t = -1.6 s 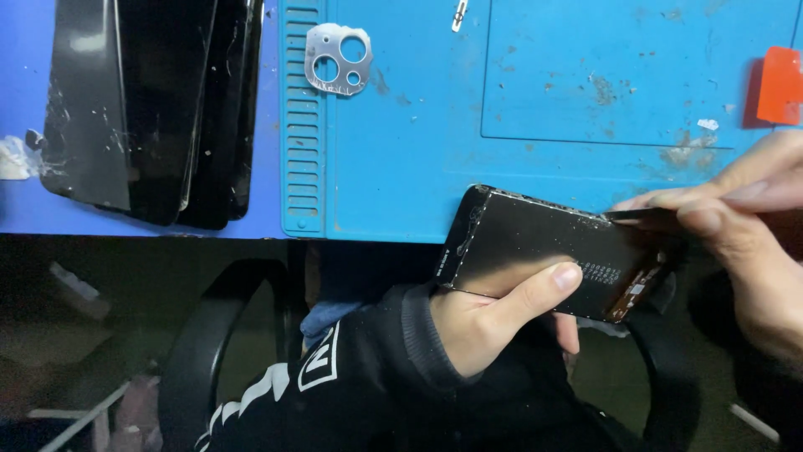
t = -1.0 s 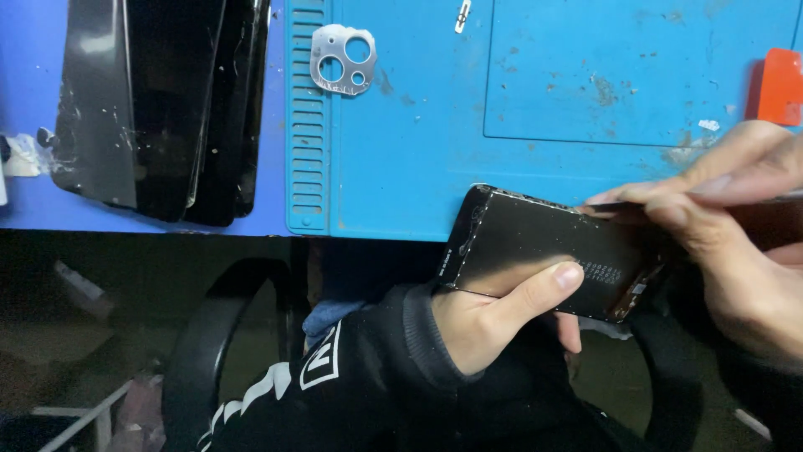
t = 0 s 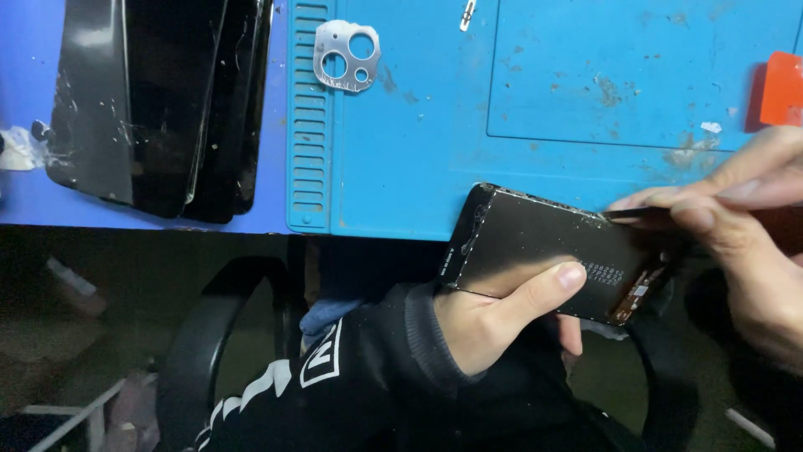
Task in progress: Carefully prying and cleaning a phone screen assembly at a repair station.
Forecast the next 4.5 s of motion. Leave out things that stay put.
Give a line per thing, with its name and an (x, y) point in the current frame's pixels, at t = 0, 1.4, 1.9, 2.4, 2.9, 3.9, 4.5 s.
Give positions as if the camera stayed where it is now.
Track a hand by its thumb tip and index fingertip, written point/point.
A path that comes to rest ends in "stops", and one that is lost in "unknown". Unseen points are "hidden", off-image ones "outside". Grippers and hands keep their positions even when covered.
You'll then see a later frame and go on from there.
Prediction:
thin metal scraper tool: (728, 207) (696, 192) (700, 190) (720, 196) (710, 189) (764, 185) (714, 194)
left hand: (577, 269)/(605, 311) (575, 265)/(597, 319) (578, 267)/(597, 321) (576, 265)/(599, 317) (580, 265)/(583, 331) (579, 269)/(594, 322) (579, 265)/(605, 303)
right hand: (675, 201)/(623, 207) (644, 187)/(623, 200) (649, 179)/(640, 199) (669, 179)/(670, 192) (669, 176)/(682, 171) (742, 172)/(690, 189) (670, 194)/(640, 204)

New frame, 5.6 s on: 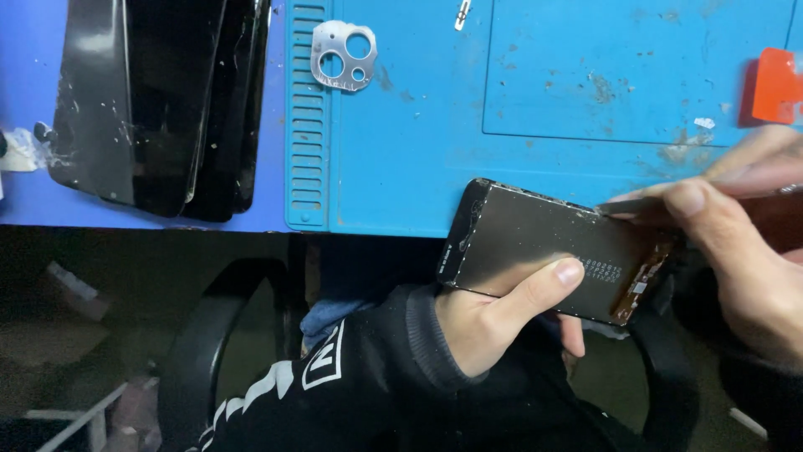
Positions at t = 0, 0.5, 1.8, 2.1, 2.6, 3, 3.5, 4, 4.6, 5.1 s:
thin metal scraper tool: (719, 196) (716, 194) (765, 182) (723, 199) (690, 184) (691, 183) (685, 181) (704, 187) (682, 181) (701, 189)
left hand: (580, 260)/(590, 321) (583, 263)/(598, 315) (578, 261)/(586, 323) (576, 266)/(592, 318) (584, 264)/(589, 321) (571, 264)/(584, 314) (578, 265)/(586, 323) (582, 266)/(575, 343) (578, 267)/(576, 340) (575, 267)/(578, 337)
right hand: (665, 179)/(642, 199) (677, 179)/(657, 196) (744, 170)/(698, 190) (681, 192)/(641, 199) (637, 172)/(615, 180) (648, 186)/(618, 194) (641, 180)/(615, 179) (651, 181)/(616, 182) (631, 177)/(618, 186) (643, 181)/(623, 191)

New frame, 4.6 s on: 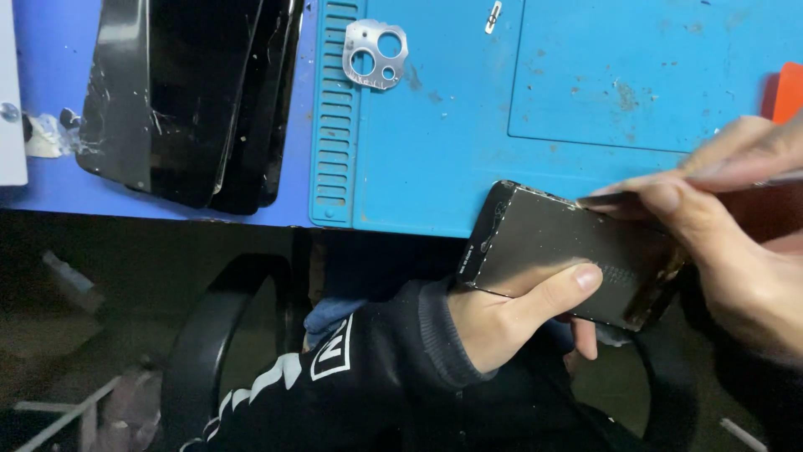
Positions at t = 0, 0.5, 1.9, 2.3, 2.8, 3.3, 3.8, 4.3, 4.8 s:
black phone screen assembly: (578, 256) (578, 255) (578, 256) (578, 256) (576, 255) (584, 260) (592, 273) stops
thin metal scraper tool: (700, 190) (718, 198) (679, 187) (723, 211) (685, 195) (709, 202) (719, 222) (710, 228) (717, 231)
left hand: (596, 269)/(591, 342) (594, 270)/(593, 339) (592, 270)/(607, 317) (592, 269)/(592, 338) (591, 269)/(608, 320) (600, 268)/(609, 331) (557, 252)/(589, 253) (574, 273)/(593, 273) (572, 276)/(594, 273)
right hand: (649, 183)/(635, 192) (660, 188)/(639, 198) (635, 185)/(619, 193) (683, 204)/(635, 211) (639, 185)/(609, 197) (652, 185)/(646, 196) (664, 210)/(649, 214) (676, 207)/(686, 216) (657, 223)/(616, 230)

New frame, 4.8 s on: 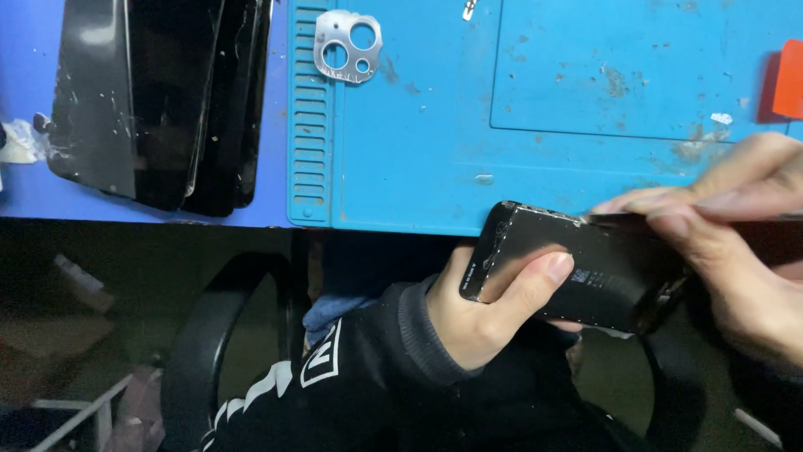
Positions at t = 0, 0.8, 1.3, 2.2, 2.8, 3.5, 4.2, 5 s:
thin metal scraper tool: (713, 217) (700, 207) (682, 198) (725, 215) (716, 209) (721, 213) (711, 203) (685, 195)
right hand: (650, 210)/(608, 219) (648, 198)/(629, 195) (629, 190)/(606, 200) (661, 207)/(620, 213) (654, 199)/(626, 211) (665, 210)/(621, 213) (645, 192)/(626, 207) (637, 181)/(649, 193)

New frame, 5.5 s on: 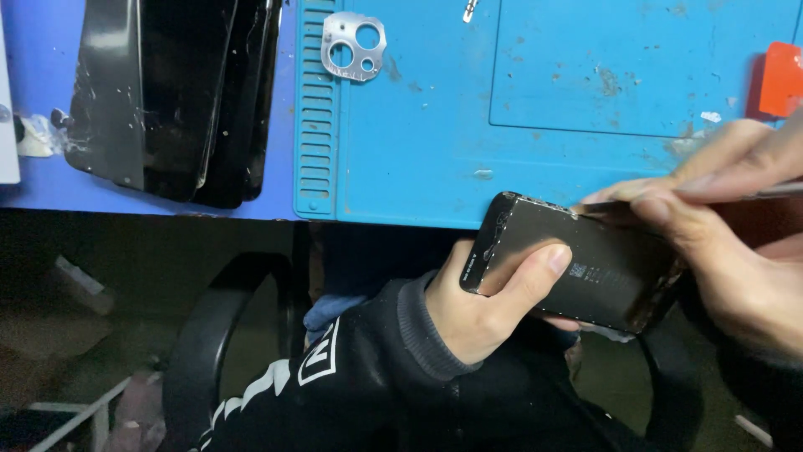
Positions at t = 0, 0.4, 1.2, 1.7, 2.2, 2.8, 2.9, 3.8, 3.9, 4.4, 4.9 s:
thin metal scraper tool: (701, 201) (685, 194) (703, 198) (680, 194) (707, 199) (709, 191) (679, 176) (686, 183) (714, 195) (681, 180) (695, 187)
left hand: (563, 261)/(591, 269) (557, 257)/(585, 262) (562, 259)/(584, 276) (556, 256)/(583, 258) (560, 256)/(587, 261) (561, 257)/(587, 262) (556, 255)/(586, 260) (561, 255)/(588, 260) (560, 253)/(584, 256) (555, 253)/(580, 250) (560, 255)/(584, 263)
right hand: (632, 190)/(612, 204) (637, 191)/(612, 200) (633, 195)/(611, 203) (632, 198)/(602, 201) (638, 194)/(607, 203) (650, 193)/(626, 199) (630, 175)/(624, 184) (625, 184)/(616, 196) (654, 191)/(646, 203) (640, 173)/(663, 167) (653, 189)/(640, 188)

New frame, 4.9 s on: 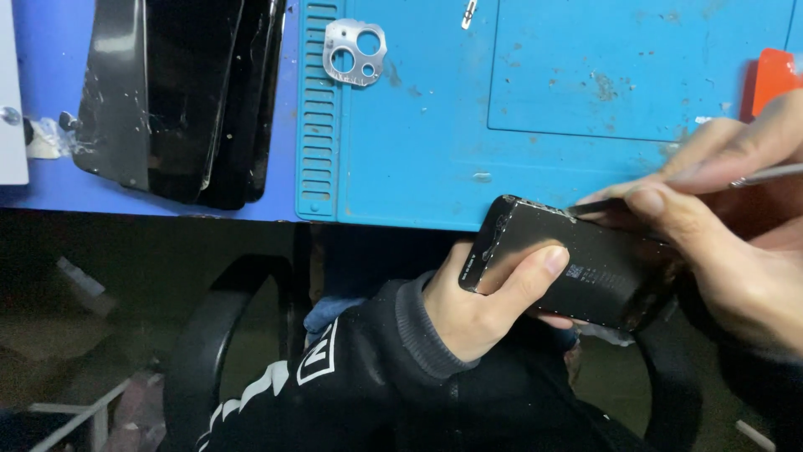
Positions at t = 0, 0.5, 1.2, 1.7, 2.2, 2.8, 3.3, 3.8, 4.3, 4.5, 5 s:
thin metal scraper tool: (693, 190) (688, 193) (719, 201) (707, 195) (706, 191) (701, 193) (682, 185) (670, 185) (705, 200) (682, 190) (674, 187)
right hand: (651, 191)/(639, 191) (635, 190)/(621, 203) (664, 198)/(631, 207) (645, 182)/(646, 192) (652, 179)/(661, 181) (654, 180)/(657, 183) (648, 177)/(659, 168) (626, 183)/(610, 196) (645, 199)/(605, 205) (641, 188)/(620, 190) (616, 183)/(598, 199)

